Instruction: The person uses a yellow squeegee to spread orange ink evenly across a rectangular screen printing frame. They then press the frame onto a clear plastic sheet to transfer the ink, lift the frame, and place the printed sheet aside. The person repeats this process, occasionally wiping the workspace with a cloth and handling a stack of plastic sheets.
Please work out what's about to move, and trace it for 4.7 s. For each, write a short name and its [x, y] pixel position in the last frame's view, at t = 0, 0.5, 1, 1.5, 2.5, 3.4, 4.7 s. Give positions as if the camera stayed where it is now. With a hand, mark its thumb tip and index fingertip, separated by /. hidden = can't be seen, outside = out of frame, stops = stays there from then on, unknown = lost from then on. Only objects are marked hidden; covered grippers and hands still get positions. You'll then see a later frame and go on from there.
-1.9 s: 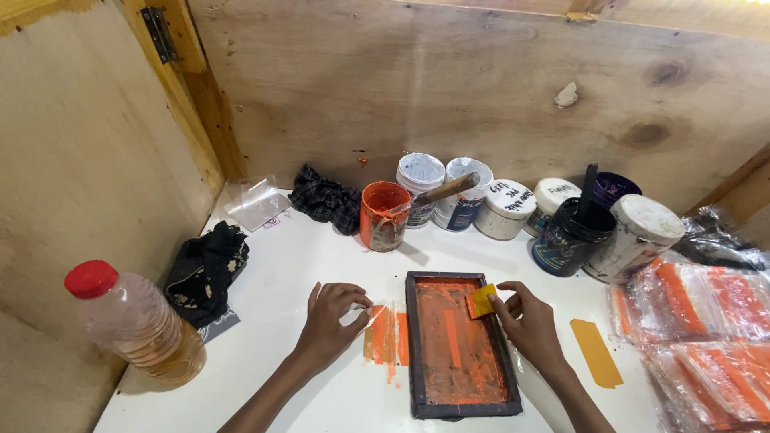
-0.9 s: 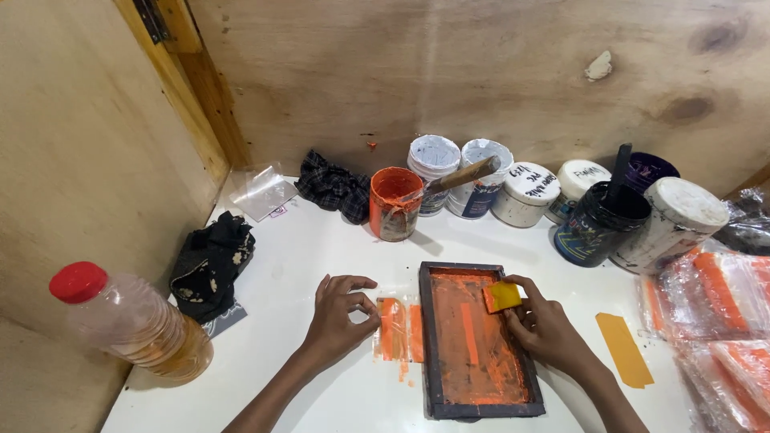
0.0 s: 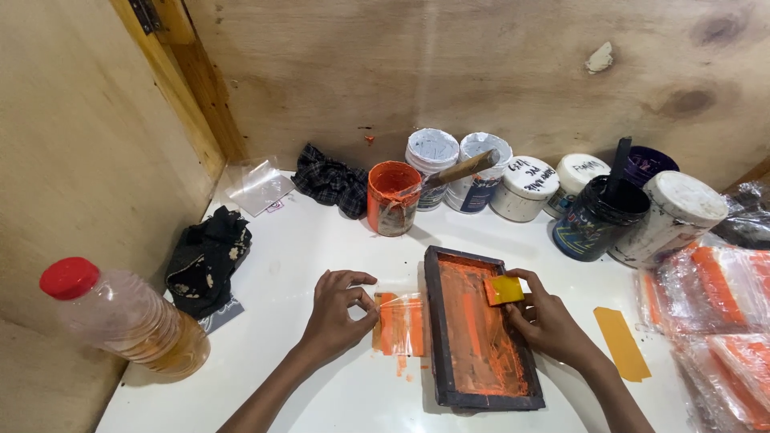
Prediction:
yellow squeegee: [504, 289] [511, 286] [545, 270] [509, 287] [504, 286] [504, 284] [500, 267]
rectangular screen printing frame: [481, 328] [493, 323] [525, 307] [487, 331] stops
left hand: [374, 310]/[371, 319] [374, 311]/[373, 317] [359, 306]/[356, 313] [355, 308]/[353, 312] [351, 303]/[347, 312] [412, 347]/[408, 310] [447, 408]/[440, 338]
right hand: [506, 309]/[503, 276] [514, 305]/[512, 276] [548, 291]/[546, 258] [514, 306]/[509, 271] [510, 305]/[503, 272] [501, 303]/[504, 267] [514, 271]/[515, 254]

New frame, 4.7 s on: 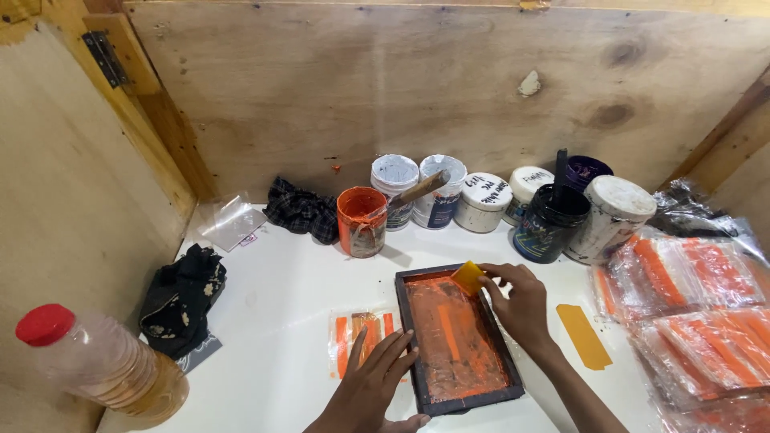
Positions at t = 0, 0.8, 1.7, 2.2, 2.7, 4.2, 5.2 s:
yellow squeegee: [468, 278] [451, 284] [452, 301] [445, 280] [436, 287] [457, 363] [464, 365]
right hand: [481, 280]/[480, 264] [463, 297]/[457, 279] [466, 304]/[463, 303] [452, 287]/[452, 278] [445, 291]/[443, 283] [480, 371]/[461, 353] [457, 366]/[459, 347]

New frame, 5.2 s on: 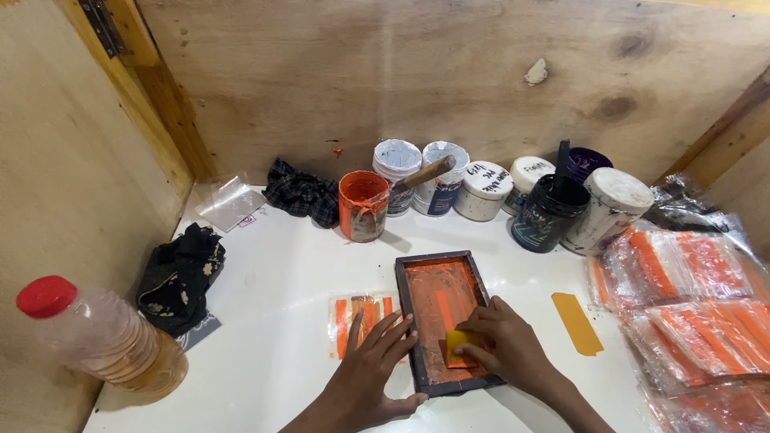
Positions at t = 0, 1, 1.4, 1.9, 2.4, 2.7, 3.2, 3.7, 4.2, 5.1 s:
yellow squeegee: [461, 349] [448, 270] [465, 268] [462, 278] [466, 278] stops
left hand: [426, 400]/[417, 335] [427, 401]/[418, 338] [460, 423]/[457, 336] outside [455, 413]/[494, 397] [344, 300]/[347, 287] [342, 302]/[345, 307] [333, 323]/[331, 330] stops
right hand: [454, 349]/[456, 331] [447, 269]/[457, 259] [467, 255]/[473, 261] [459, 269]/[482, 278] [486, 256]/[501, 273] [488, 282]/[495, 277] [482, 295]/[484, 272] [484, 303]/[482, 272] stops

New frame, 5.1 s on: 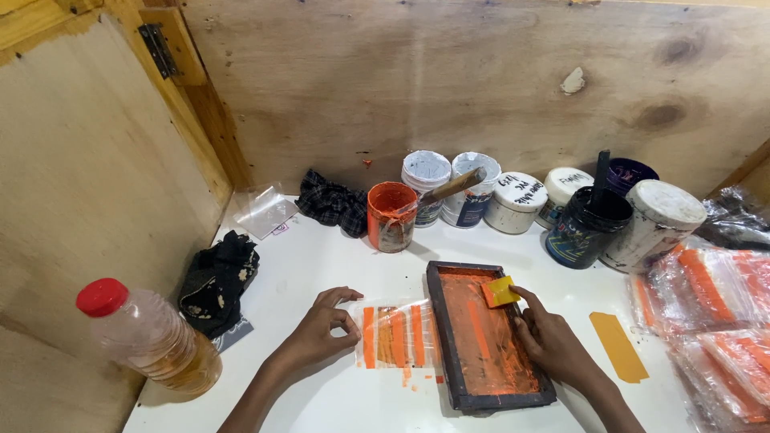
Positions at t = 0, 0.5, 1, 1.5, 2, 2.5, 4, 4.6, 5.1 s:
yellow squeegee: [499, 291] [502, 290] [529, 278] [544, 274] [513, 291] [509, 299] [511, 299] [512, 299] [504, 297]
rectangular screen printing frame: [488, 336] [492, 332] [522, 315] [528, 313] [500, 340] [497, 347] stops
left hand: [357, 336]/[356, 342] [356, 337]/[356, 341] [351, 327]/[351, 337] [346, 324]/[346, 332] [351, 318]/[346, 333] [369, 328]/[366, 328] [438, 432]/[457, 390] [464, 426]/[463, 358] [469, 432]/[457, 363]
right hand: [516, 322]/[512, 286] [518, 322]/[513, 286] [547, 308]/[544, 274] [562, 309]/[559, 270] [531, 325]/[527, 287] [527, 331]/[522, 291] [527, 332]/[523, 293] [527, 302]/[533, 288] [506, 292]/[514, 285]

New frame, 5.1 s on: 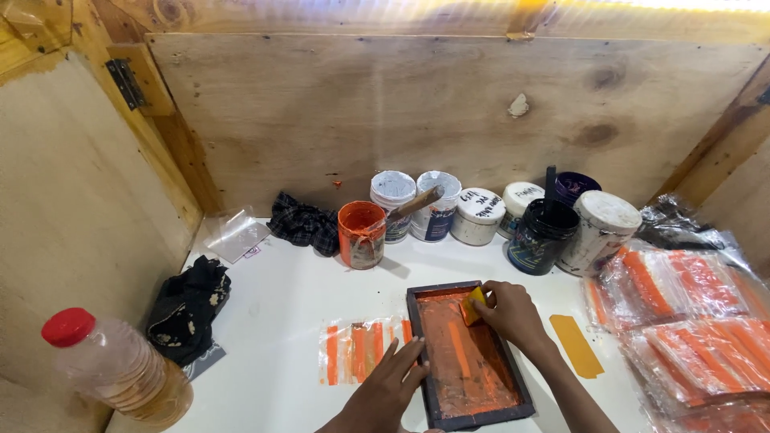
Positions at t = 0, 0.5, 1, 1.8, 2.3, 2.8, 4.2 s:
yellow squeegee: [472, 306] [481, 291] [466, 290] [453, 294] [452, 301] [450, 317] [469, 367]
right hand: [473, 301]/[480, 294] [475, 290]/[480, 287] [463, 296]/[476, 306] [457, 299]/[457, 289] [462, 305]/[456, 295] [458, 323]/[451, 311] [480, 363]/[472, 351]

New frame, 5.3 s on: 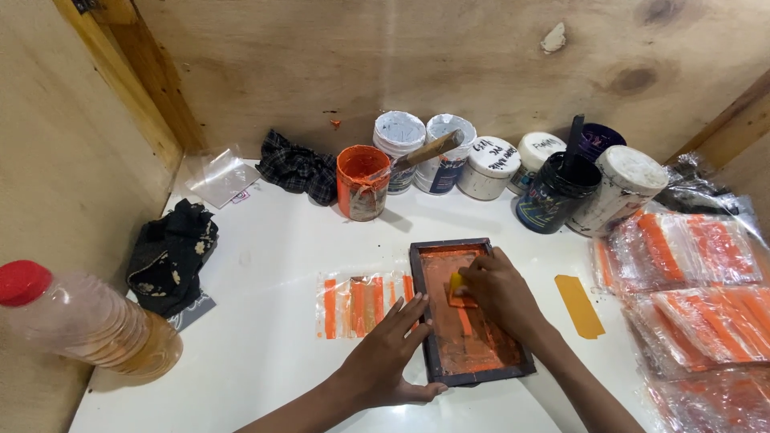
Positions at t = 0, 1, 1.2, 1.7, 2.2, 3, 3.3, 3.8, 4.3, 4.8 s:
yellow squeegee: [460, 289] [486, 263] [487, 274] [492, 276] [494, 275] [495, 275] [500, 274] [545, 244] [514, 269] [505, 274]
rectangular screen printing frame: [469, 312] [469, 312] [469, 312] [471, 313] [471, 313] [476, 307] [484, 301] [527, 266] [490, 303] [483, 307]
left hand: [444, 393]/[433, 332] [315, 263]/[316, 264] [312, 272]/[310, 281] [320, 289]/[312, 291] [319, 289]/[306, 293] [318, 291]/[309, 294] [317, 290]/[309, 295] [304, 276]/[305, 285] [300, 275]/[302, 284] [298, 277]/[301, 286]
right hand: [458, 291]/[457, 277] [498, 258]/[494, 243] [501, 266]/[493, 262] [494, 289]/[488, 268] [496, 295]/[486, 268] [499, 295]/[490, 267] [503, 294]/[495, 265] [546, 269]/[541, 241] [518, 290]/[508, 259] [511, 293]/[499, 266]

